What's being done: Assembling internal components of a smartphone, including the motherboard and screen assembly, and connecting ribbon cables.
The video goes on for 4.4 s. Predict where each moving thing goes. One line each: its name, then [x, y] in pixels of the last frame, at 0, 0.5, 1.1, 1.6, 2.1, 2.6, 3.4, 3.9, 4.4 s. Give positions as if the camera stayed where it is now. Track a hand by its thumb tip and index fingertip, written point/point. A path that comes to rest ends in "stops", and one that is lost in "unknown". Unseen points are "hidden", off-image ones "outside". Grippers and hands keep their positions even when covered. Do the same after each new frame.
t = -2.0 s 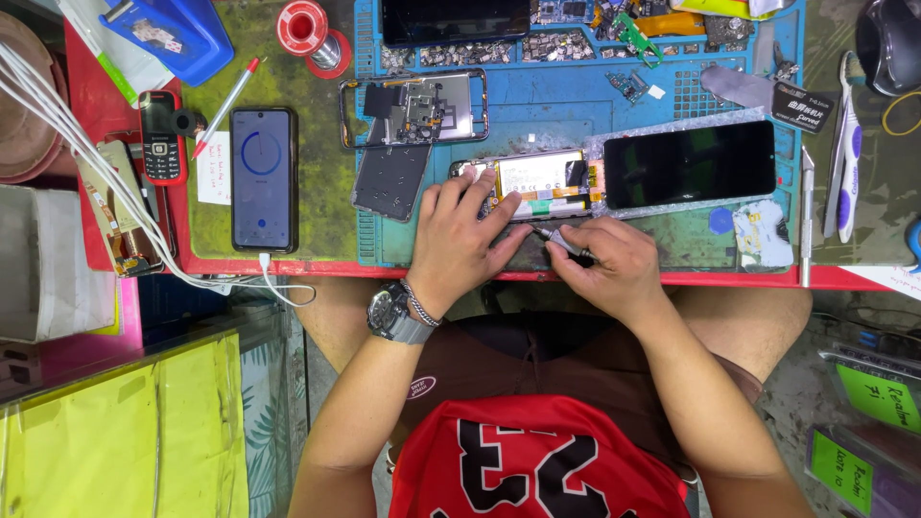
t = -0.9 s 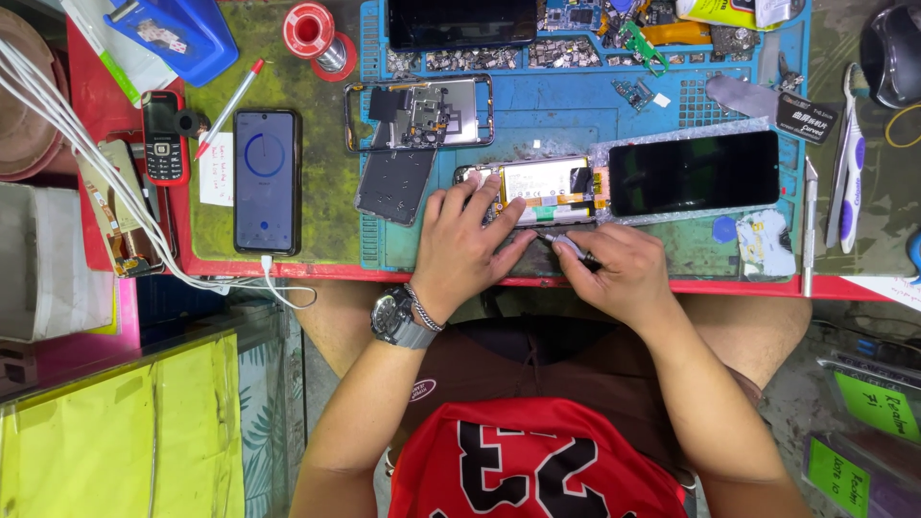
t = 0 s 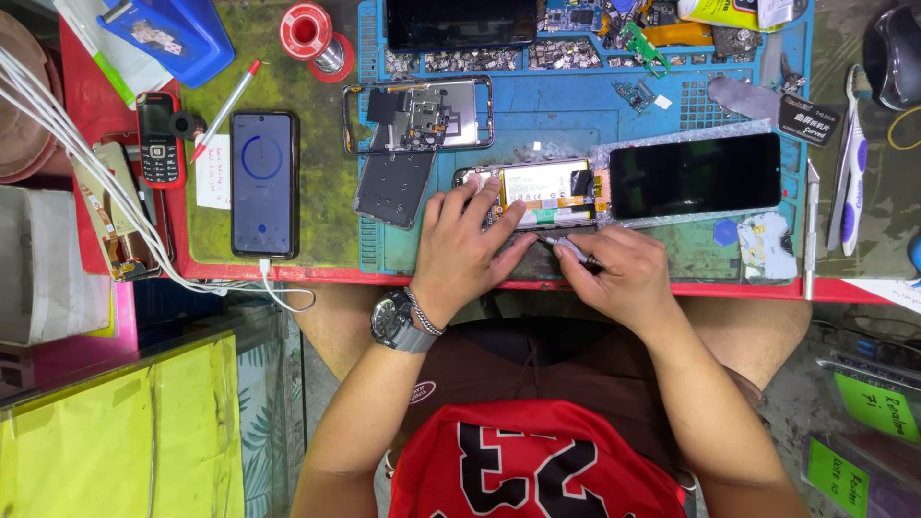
small silver precision screwdriver: [571, 250] [572, 250] [572, 251] [572, 251] [571, 252] [572, 251] [747, 259] [877, 215] [883, 216]
right hand: [559, 246]/[568, 242] [560, 246]/[569, 242] [558, 246]/[568, 242] [559, 247]/[568, 242] [560, 246]/[569, 242] [559, 246]/[569, 242] [715, 249]/[723, 242] [838, 212]/[865, 188] [672, 239]/[651, 142]

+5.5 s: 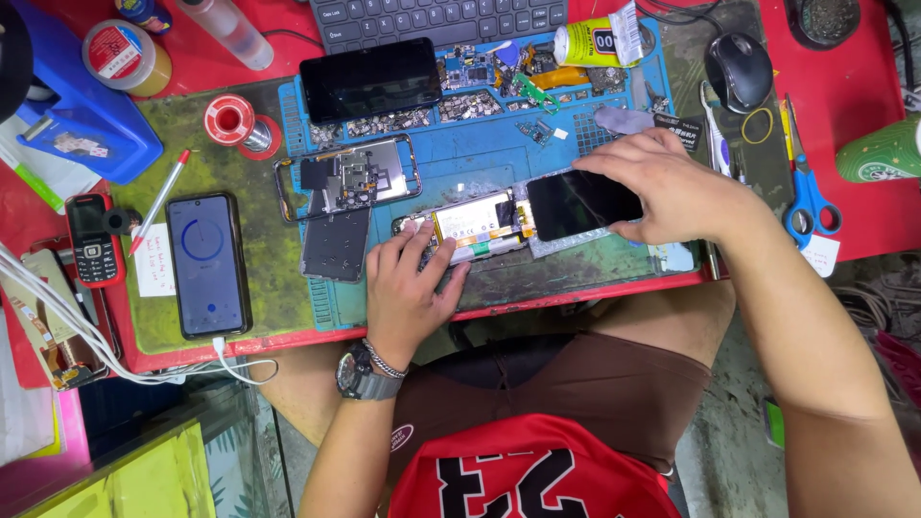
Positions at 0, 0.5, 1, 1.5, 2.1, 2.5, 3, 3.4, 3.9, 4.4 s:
left hand: [468, 264]/[453, 243] [464, 264]/[453, 245] [466, 267]/[442, 253] [464, 266]/[439, 252] [463, 263]/[434, 250] [464, 264]/[435, 250] [461, 263]/[437, 258] [446, 285]/[431, 261] [445, 288]/[427, 269] [476, 266]/[459, 247]
right hand: [615, 233]/[582, 168] [628, 239]/[607, 157] [590, 282]/[587, 283] [587, 271]/[583, 271] stops

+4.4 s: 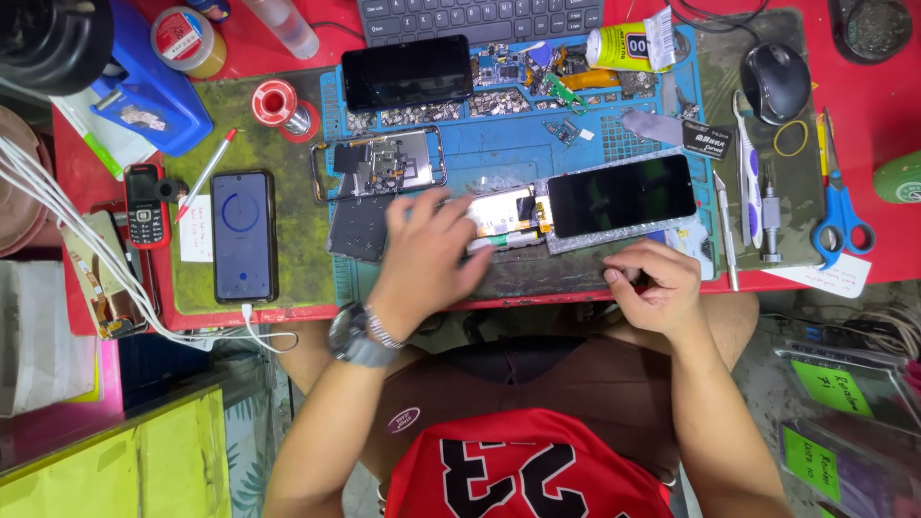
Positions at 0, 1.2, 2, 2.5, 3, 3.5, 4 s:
black phone screen with bubble wrap backing: [622, 196] [517, 200] [547, 207] [532, 219] [526, 205] [523, 223] [546, 246]
open phone chassis with battery and motherboard: [491, 219] [516, 240] hidden hidden [532, 239] [540, 227] [550, 212]
left hand: [493, 255]/[478, 235] [504, 245]/[494, 189] [535, 243]/[535, 173] [520, 260]/[526, 181] [505, 258]/[510, 174] [494, 266]/[505, 183] [513, 264]/[535, 202]

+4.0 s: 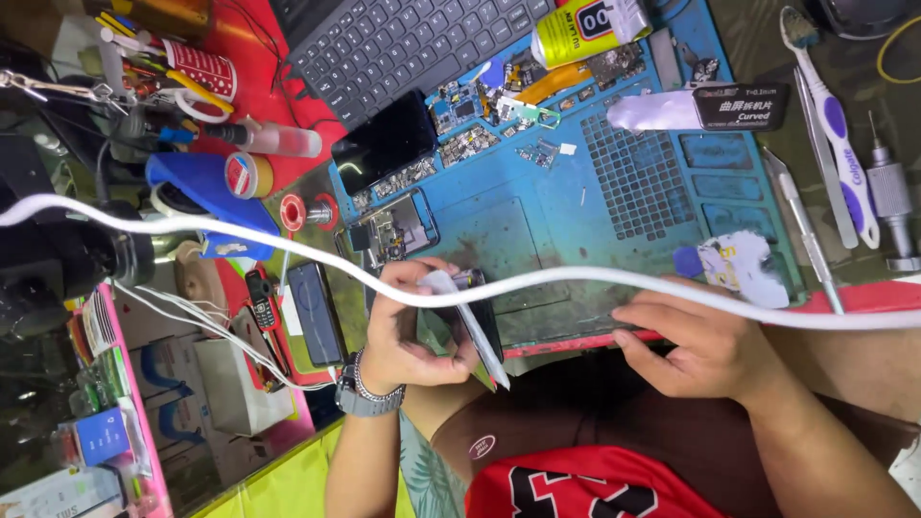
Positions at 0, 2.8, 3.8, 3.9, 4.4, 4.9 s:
black phone screen with bubble wrap backing: [460, 328] [494, 271] [552, 247] stops
open phone chassis with battery and motherboard: [463, 288] [448, 297] [456, 300] [456, 303] [469, 294] [482, 287]
left hand: [463, 333]/[430, 291] [425, 320]/[417, 302] [455, 332]/[436, 292] [455, 331]/[439, 288] [449, 276]/[452, 276] [459, 270]/[460, 272]
right hand: [620, 332]/[621, 317] [563, 227]/[532, 120] [581, 292]/[514, 217] stops

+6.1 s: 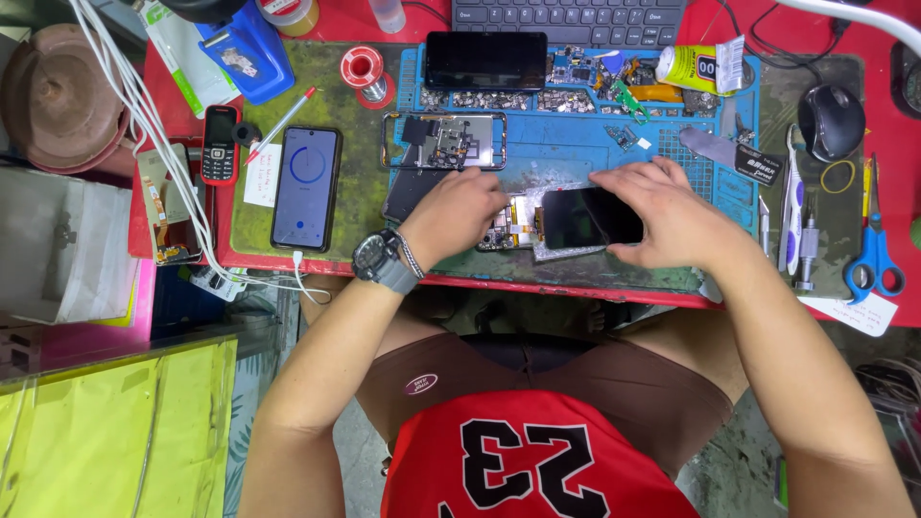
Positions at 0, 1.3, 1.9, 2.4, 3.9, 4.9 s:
black phone screen with bubble wrap backing: [602, 217] [591, 214] [569, 230] [569, 230] [605, 211] [588, 222]
open phone chassis with battery and motherboard: [521, 223] [516, 223] [488, 222] stops
white charging cable: [304, 285] [304, 285] [304, 285] [303, 264] [545, 87] [517, 107]
left hand: [493, 211]/[496, 212] [495, 216]/[486, 237] [277, 285]/[265, 277] [299, 256]/[298, 253] [587, 271]/[603, 188] [555, 257]/[564, 178]
right hand: [612, 254]/[592, 180] [603, 254]/[579, 175] [413, 386]/[392, 359] [441, 389]/[431, 370] [700, 185]/[695, 179] [662, 185]/[657, 181]

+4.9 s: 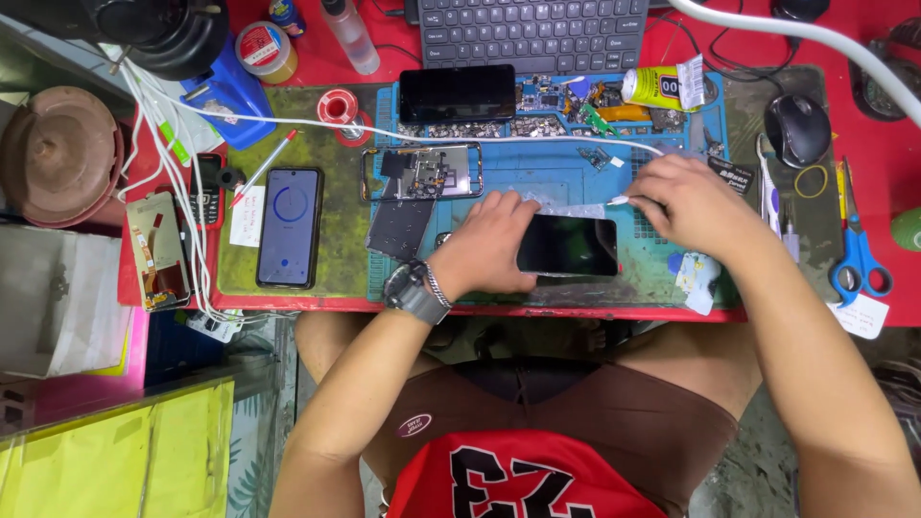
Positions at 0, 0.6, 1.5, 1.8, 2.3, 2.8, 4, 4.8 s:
black phone screen with bubble wrap backing: [566, 246] [539, 214] [539, 203] [547, 219] [555, 231] [557, 237] [585, 244] [582, 241]
open phone chassis with battery and motherboard: [449, 245] [449, 245] [449, 245] [533, 267] [545, 270] [540, 272] hidden [472, 262]
white charging cable: [489, 140] [454, 158] [406, 171] [417, 173] [433, 176] [402, 186] [402, 197] [402, 197]
left hand: [535, 283]/[537, 205] [504, 260]/[511, 180] [516, 256]/[504, 178] [519, 269]/[515, 192] [524, 281]/[517, 208] [520, 285]/[517, 210] [547, 298]/[545, 202] [465, 287]/[465, 273]
right hand: [635, 205]/[630, 201] [608, 225]/[606, 225] [579, 247]/[582, 252] [576, 249]/[583, 249] [586, 256]/[572, 252] [592, 259]/[584, 255] [592, 288]/[585, 191] [603, 276]/[582, 203]

